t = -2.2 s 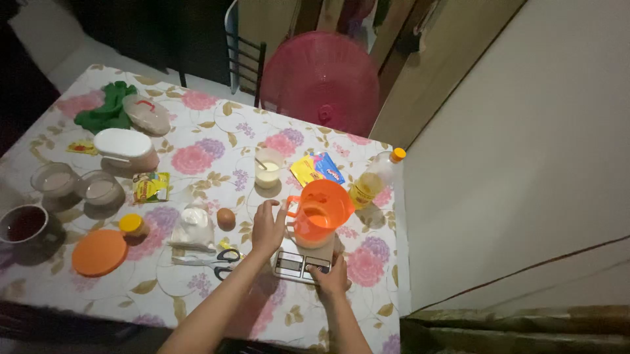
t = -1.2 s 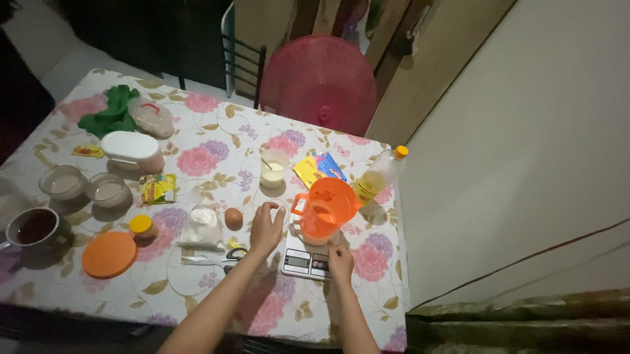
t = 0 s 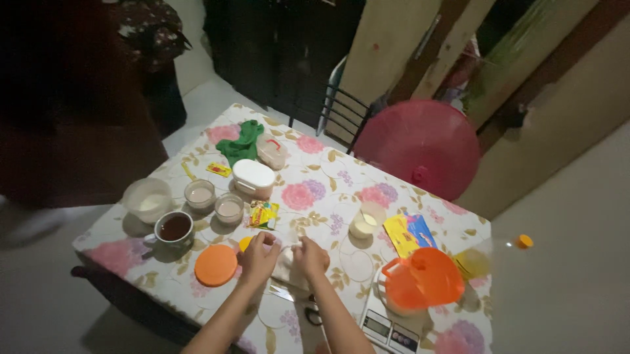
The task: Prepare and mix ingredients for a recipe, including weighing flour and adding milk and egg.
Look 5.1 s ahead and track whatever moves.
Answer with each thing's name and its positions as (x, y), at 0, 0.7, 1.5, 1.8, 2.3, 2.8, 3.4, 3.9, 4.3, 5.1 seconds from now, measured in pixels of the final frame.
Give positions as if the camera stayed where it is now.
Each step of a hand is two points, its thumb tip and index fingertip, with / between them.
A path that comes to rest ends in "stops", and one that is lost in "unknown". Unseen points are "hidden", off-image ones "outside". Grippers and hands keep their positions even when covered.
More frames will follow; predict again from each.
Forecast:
clear plastic bag of flour: (286, 265) (394, 334) outside outside outside outside outside outside outside outside
left hand: (279, 243)/(273, 239) (396, 296)/(390, 290) (453, 347)/(449, 340) (452, 347)/(446, 340) (452, 348)/(448, 342) (447, 343)/(438, 343) (445, 344)/(438, 341) (445, 346)/(437, 341) (448, 352)/(436, 345) (452, 353)/(443, 351)
right hand: (294, 247)/(301, 238) (387, 311)/(384, 297) (459, 352)/(461, 347) outside/(467, 353) (450, 347)/(442, 350) outside outside outside outside outside

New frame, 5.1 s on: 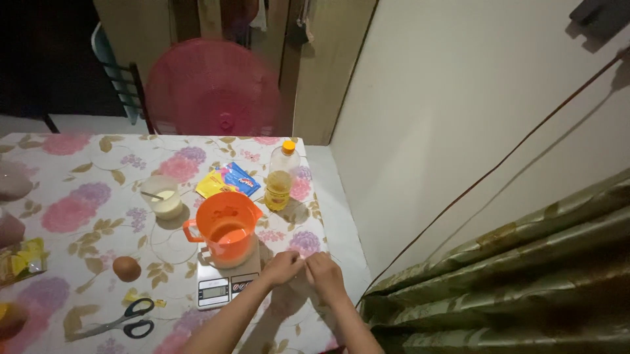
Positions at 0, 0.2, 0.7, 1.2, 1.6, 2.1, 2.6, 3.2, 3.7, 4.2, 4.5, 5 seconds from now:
clear plastic bag of flour: (301, 274) (304, 278) (306, 280) (304, 276) (303, 274) (306, 270) (310, 259) (317, 246) (308, 223) (292, 212) (285, 215) (302, 210)
left hand: (301, 259)/(297, 261) (306, 259)/(300, 260) (309, 265)/(302, 261) (304, 258)/(301, 259) (304, 258)/(299, 257) (294, 252)/(291, 255) (309, 258)/(304, 254) (324, 221)/(330, 220) (287, 197)/(275, 189) (257, 187)/(253, 191) (273, 181)/(275, 178) (312, 179)/(307, 186)
right hand: (306, 266)/(308, 262) (310, 266)/(312, 263) (317, 263)/(316, 262) (313, 260)/(314, 260) (310, 258)/(312, 256) (319, 250)/(317, 247) (322, 236)/(323, 231) (332, 240)/(297, 242) (334, 222)/(311, 216) (304, 220)/(303, 206) (314, 215)/(291, 208) (328, 215)/(295, 205)

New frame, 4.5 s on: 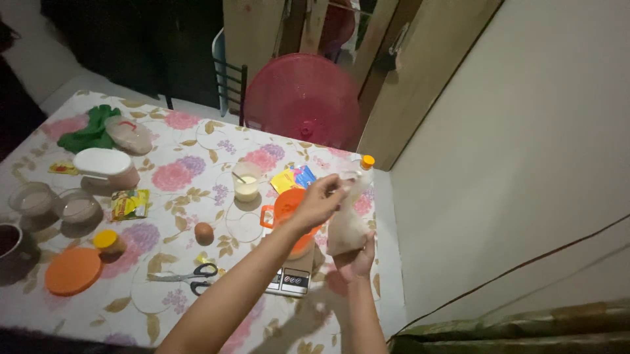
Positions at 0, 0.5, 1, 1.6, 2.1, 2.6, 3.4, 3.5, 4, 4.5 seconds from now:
clear plastic bag of flour: (348, 224) (366, 224) (357, 204) (350, 205) (351, 202) (349, 201) (348, 200) (348, 199) (344, 198) (343, 195)
left hand: (348, 190)/(349, 187) (387, 197)/(379, 202) (342, 186)/(338, 160) (307, 190)/(305, 188) (303, 199)/(300, 196) (300, 202)/(298, 201) stops
right hand: (375, 232)/(351, 220) (389, 236)/(357, 218) (376, 232)/(366, 221) (366, 214)/(377, 198) (365, 205)/(376, 187) (361, 205)/(374, 186) (360, 202)/(374, 182) (359, 202)/(373, 182) (356, 200)/(368, 179) (352, 199)/(365, 175)

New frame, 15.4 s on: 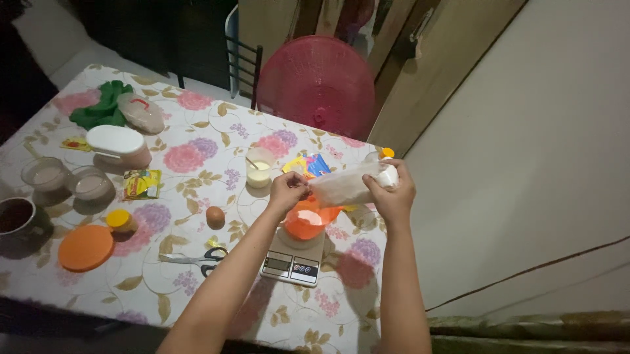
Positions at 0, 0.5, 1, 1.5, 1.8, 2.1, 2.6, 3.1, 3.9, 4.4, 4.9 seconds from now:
clear plastic bag of flour: (353, 184) (354, 183) (355, 184) (356, 185) (356, 184) (358, 187) (363, 203) (359, 222) (352, 252) (356, 252) (360, 250)
left hand: (308, 187)/(306, 184) (308, 185)/(306, 183) (309, 187)/(307, 184) (308, 185)/(307, 182) (310, 185)/(308, 182) (310, 183)/(308, 180) (342, 174)/(342, 169) (364, 184)/(366, 182) (370, 219)/(371, 224) (366, 217)/(368, 219) (368, 229)/(368, 225)
right hand: (365, 176)/(380, 164) (368, 178)/(383, 166) (367, 177)/(384, 164) (371, 178)/(387, 167) (372, 178)/(388, 166) (377, 182)/(393, 171) (385, 209)/(380, 207) (373, 230)/(359, 233) (361, 256)/(373, 256) (374, 252)/(375, 251) (386, 248)/(387, 250)

